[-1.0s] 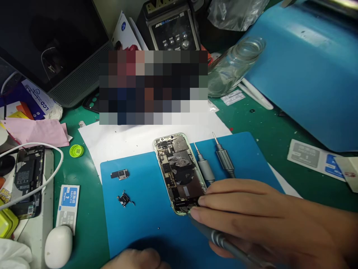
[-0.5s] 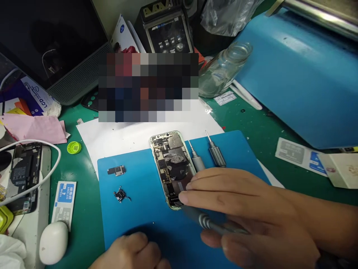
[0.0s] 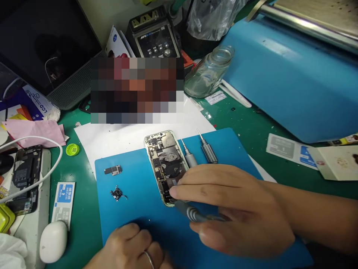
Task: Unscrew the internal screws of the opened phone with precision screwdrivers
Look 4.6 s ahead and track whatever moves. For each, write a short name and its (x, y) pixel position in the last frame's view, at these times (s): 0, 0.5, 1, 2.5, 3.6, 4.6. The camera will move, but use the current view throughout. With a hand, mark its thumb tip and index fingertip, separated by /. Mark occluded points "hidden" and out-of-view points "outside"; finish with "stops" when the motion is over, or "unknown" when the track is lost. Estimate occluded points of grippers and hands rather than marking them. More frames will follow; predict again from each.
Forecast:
gray precision screwdriver with ringed handle: (193, 213) (191, 210) (196, 205) (184, 231) (191, 231) (197, 230)
right hand: (191, 227)/(178, 230) (192, 209)/(176, 216) (190, 203)/(180, 201) (174, 221)/(159, 230) (180, 217)/(176, 235) (184, 214)/(209, 245)

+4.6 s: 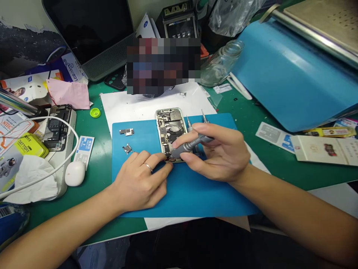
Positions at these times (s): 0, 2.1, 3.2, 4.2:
gray precision screwdriver with ringed handle: (189, 146) hidden (275, 73) (226, 97)
right hand: (180, 152)/(196, 127) (191, 151)/(201, 137) (225, 85)/(233, 64) (211, 109)/(203, 93)

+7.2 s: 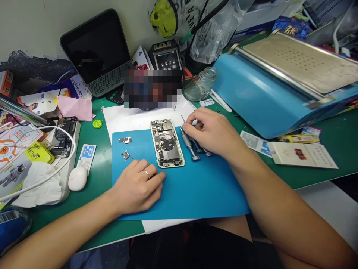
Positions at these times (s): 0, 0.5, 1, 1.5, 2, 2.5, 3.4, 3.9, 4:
dark gray precision screwdriver with fluted handle: (193, 139) (193, 128) (198, 123) (199, 119) (202, 112) (177, 153) (169, 154) (165, 158) (165, 160)
left hand: (163, 183)/(165, 176) (163, 183)/(165, 176) (163, 185)/(167, 178) (166, 208)/(170, 201) (168, 205)/(169, 197) (169, 208)/(166, 203) (161, 173)/(157, 161) (155, 167)/(156, 164) (155, 167)/(155, 165)
right hand: (184, 125)/(188, 130) (194, 114)/(196, 120) (195, 112)/(197, 116) (197, 106)/(191, 111) (196, 115)/(198, 109) (173, 155)/(173, 152) (174, 150)/(168, 148) (164, 168)/(171, 141) (159, 171)/(166, 146)

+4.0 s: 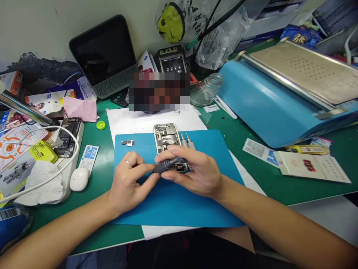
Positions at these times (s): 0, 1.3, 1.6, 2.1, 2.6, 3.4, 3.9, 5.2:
dark gray precision screwdriver with fluted handle: (168, 165) (178, 154) stops
right hand: (162, 176)/(171, 151) (171, 162)/(188, 136) (171, 163)/(187, 137) (171, 164)/(187, 137) (170, 163)/(186, 137) (172, 161)/(190, 131) (172, 160)/(188, 132) (171, 162)/(185, 134)

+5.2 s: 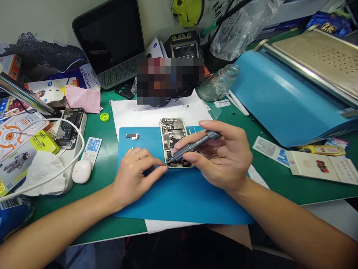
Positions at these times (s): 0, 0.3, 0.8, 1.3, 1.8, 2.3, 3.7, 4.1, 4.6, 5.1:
dark gray precision screwdriver with fluted handle: (189, 147) (189, 148) (189, 148) (191, 146) (193, 146) (191, 148) (189, 145) (191, 143) (209, 134) (199, 136)
left hand: (168, 167)/(164, 168) (168, 166)/(164, 168) (169, 168)/(164, 168) (165, 166)/(164, 167) (164, 166)/(164, 169) (164, 166)/(164, 168) (166, 167)/(163, 166) (164, 166)/(164, 162) (174, 190)/(178, 180) (182, 207)/(176, 176)
right hand: (181, 156)/(203, 125) (180, 157)/(203, 125) (181, 156)/(202, 124) (181, 156)/(206, 122) (182, 157)/(206, 124) (180, 159)/(203, 126) (181, 153)/(201, 123) (187, 149)/(209, 117) (200, 140)/(241, 113) (190, 142)/(220, 118)

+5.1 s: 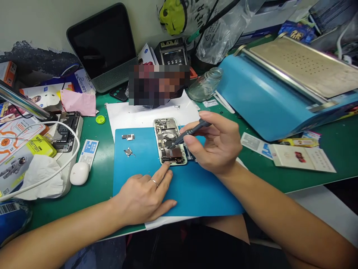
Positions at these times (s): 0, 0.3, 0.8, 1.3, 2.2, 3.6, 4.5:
dark gray precision screwdriver with fluted handle: (188, 134) (186, 135) (193, 138) (190, 138) (191, 140) (186, 146) (184, 150)
left hand: (177, 202)/(171, 173) (179, 219)/(171, 173) (179, 226)/(170, 175) (178, 220)/(170, 176) stops
right hand: (181, 139)/(203, 116) (179, 140)/(201, 118) (184, 143)/(205, 122) (183, 143)/(198, 123) (186, 145)/(203, 126) (179, 151)/(192, 135) (178, 152)/(188, 142)

